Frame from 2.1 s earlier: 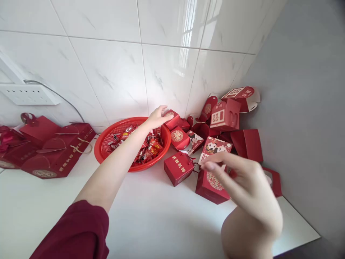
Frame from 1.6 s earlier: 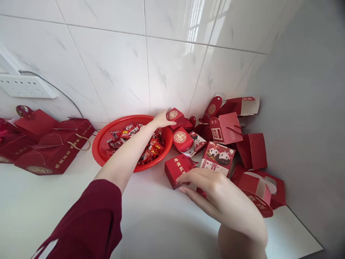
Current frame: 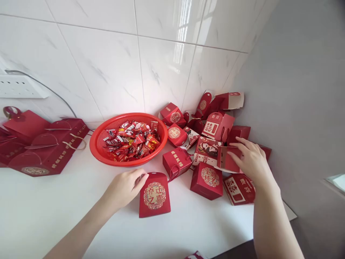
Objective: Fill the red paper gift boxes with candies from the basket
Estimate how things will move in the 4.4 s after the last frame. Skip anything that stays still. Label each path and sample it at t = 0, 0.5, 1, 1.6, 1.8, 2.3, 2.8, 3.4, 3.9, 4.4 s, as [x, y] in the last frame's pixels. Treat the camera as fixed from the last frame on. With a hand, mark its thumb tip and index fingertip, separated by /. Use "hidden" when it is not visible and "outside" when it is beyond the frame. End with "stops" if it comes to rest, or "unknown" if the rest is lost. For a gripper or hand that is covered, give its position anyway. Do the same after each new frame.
red gift box with gold emblem and white lining: [155, 195] [157, 203] [151, 179] [151, 182] [151, 187] [150, 191] [151, 199] [147, 187] [147, 187] [151, 193]
red gift box with gold lettering and cord: [177, 163] [177, 163] [177, 163] [187, 146] [208, 103] [196, 105] stops
red double-happiness gift box: [231, 158] [213, 105] [187, 121] stops
left hand: [146, 174]/[147, 176] [148, 181]/[136, 193] [135, 190]/[134, 198] [140, 192]/[131, 207] [141, 194]/[138, 203] [144, 187]/[136, 195] [140, 199]/[132, 194] [139, 198]/[133, 204] [134, 188]/[135, 184] [144, 190]/[128, 205]
right hand: [231, 152]/[232, 143] [238, 106]/[239, 102] [199, 165]/[197, 159] [201, 147]/[200, 147] [217, 103]/[219, 102] [166, 166]/[160, 166] [153, 181]/[147, 187] [158, 182]/[160, 187] [165, 183]/[162, 189] [165, 183]/[165, 191]

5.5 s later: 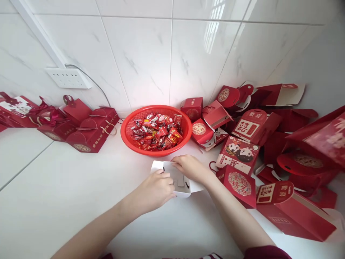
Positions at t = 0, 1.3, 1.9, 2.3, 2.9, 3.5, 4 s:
red gift box with round gold emblem: [238, 186] [238, 186] [238, 186] [238, 186] [238, 186] [238, 186] [227, 190]
red and white wrapped candy: hidden hidden hidden hidden hidden [156, 139] [166, 135]
left hand: [177, 197]/[171, 195] [141, 133]/[143, 133] [141, 133]/[143, 134] [141, 133]/[144, 134] [142, 134]/[144, 134] [160, 128]/[167, 134] [165, 134]/[166, 134]
right hand: [173, 163]/[174, 166] [153, 146]/[151, 144] [160, 132]/[157, 135] [166, 124]/[162, 127] [164, 146]/[160, 143] [166, 134]/[157, 136] [234, 200]/[226, 168]

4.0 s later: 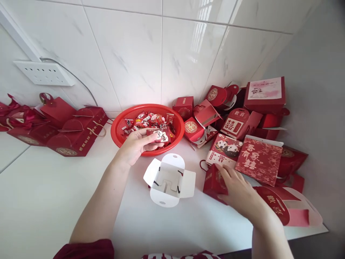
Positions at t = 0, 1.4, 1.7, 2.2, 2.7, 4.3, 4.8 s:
red gift box with gold emblem and white lining: [168, 180] [170, 178] [168, 174] [167, 171] hidden [170, 173] [170, 173]
red gift box with round gold emblem: [217, 183] [184, 148] stops
red and white wrapped candy: [160, 135] [167, 178] [166, 182] [161, 182] [170, 180] stops
left hand: [158, 134]/[159, 134] [168, 197]/[159, 193] [168, 192]/[161, 188] [162, 189]/[159, 183] [137, 150]/[136, 143] [153, 135]/[151, 132] [159, 151]/[153, 148]
right hand: [224, 192]/[216, 164] [175, 182]/[168, 180] [167, 180]/[169, 182] [167, 182]/[166, 186] unknown

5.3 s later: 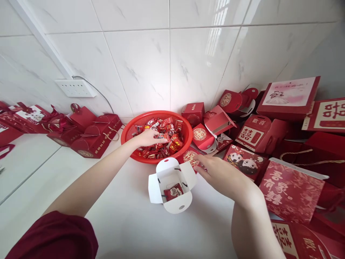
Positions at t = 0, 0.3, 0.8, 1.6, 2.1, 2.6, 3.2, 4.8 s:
red wrapped candy: hidden hidden hidden hidden [158, 150] [173, 136] [171, 149] [167, 185]
left hand: [167, 142]/[160, 142] [167, 133]/[161, 140] [166, 147]/[157, 148] [154, 156]/[153, 154] [156, 160]/[153, 156] [181, 143]/[180, 137] [178, 149]/[176, 153] [153, 162]/[159, 164]
right hand: [198, 164]/[195, 165] [198, 164]/[195, 166] [197, 160]/[193, 162] [190, 152]/[185, 151] [189, 154]/[184, 155] [185, 141]/[182, 140] [177, 150]/[180, 154] [175, 174]/[168, 179]

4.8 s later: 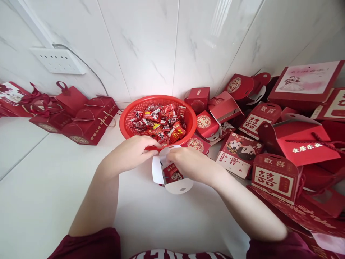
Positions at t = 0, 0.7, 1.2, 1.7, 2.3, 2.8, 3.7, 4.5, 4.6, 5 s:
orange-red wrapped candy: hidden hidden hidden hidden [149, 145] [157, 128] [178, 175] hidden hidden hidden
left hand: [158, 148]/[163, 150] [157, 160]/[152, 170] [162, 166]/[160, 173] [162, 164]/[158, 174] [158, 163]/[149, 171] [159, 165]/[153, 172] unknown

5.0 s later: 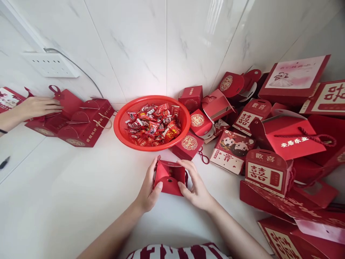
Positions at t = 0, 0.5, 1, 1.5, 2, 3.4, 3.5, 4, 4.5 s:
red gift box with gold emblem and white lining: [170, 177] [166, 177] [157, 185] [64, 167] [63, 157] stops
small red gift box with tan stripe: hidden hidden hidden hidden hidden [237, 205] [196, 180] [165, 166] [177, 181]
red floral gift box with gold calligraphy: [291, 205] [291, 205] [291, 205] [291, 205] [291, 205] [291, 205] [291, 205] [264, 200] [241, 188]
left hand: [161, 180]/[155, 158] [152, 172]/[157, 160] [157, 194]/[163, 174] [73, 165]/[59, 155] [70, 154]/[58, 145] [79, 145]/[53, 130] [87, 147]/[65, 129] [154, 172]/[165, 166] [178, 203]/[179, 201]
right hand: [181, 182]/[178, 163] [180, 182]/[172, 173] [186, 184]/[179, 181] [184, 185]/[177, 183] [183, 184]/[176, 184] [265, 245]/[252, 210] [247, 238]/[233, 207] [266, 214]/[279, 186] [266, 185]/[259, 171]

